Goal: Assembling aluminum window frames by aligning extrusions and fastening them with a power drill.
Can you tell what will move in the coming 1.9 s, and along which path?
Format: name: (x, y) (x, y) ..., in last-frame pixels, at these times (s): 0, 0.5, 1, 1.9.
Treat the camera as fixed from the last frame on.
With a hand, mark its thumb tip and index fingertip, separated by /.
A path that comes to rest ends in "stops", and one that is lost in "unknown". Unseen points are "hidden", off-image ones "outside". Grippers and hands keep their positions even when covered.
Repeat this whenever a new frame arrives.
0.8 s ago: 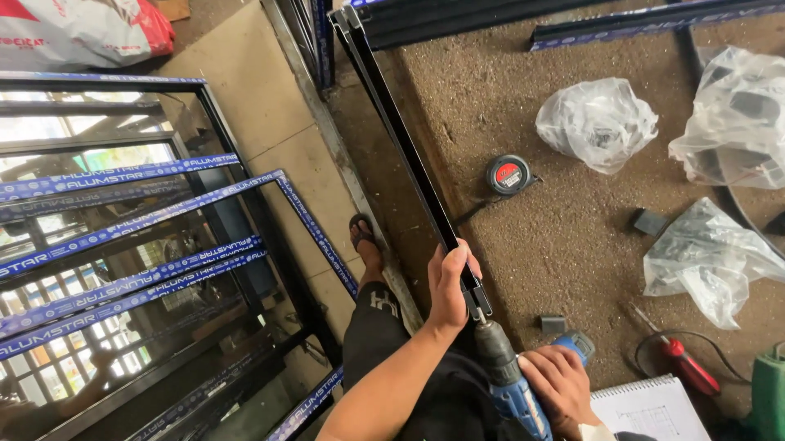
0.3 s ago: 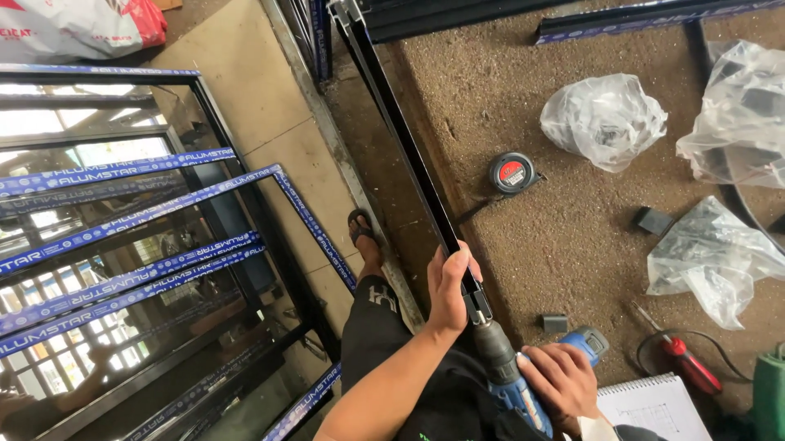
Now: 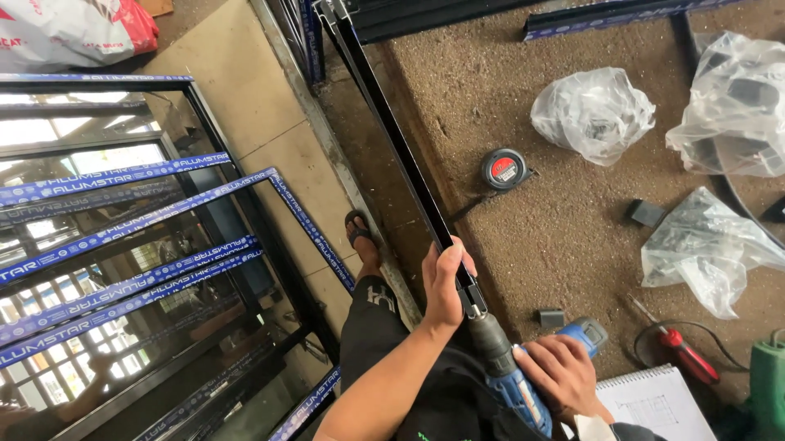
black aluminum window frame: (400, 159) (397, 160) (393, 156) (366, 145)
left hand: (457, 250)/(468, 260) (455, 246)/(467, 262) (451, 245)/(463, 259) (396, 174)/(408, 188)

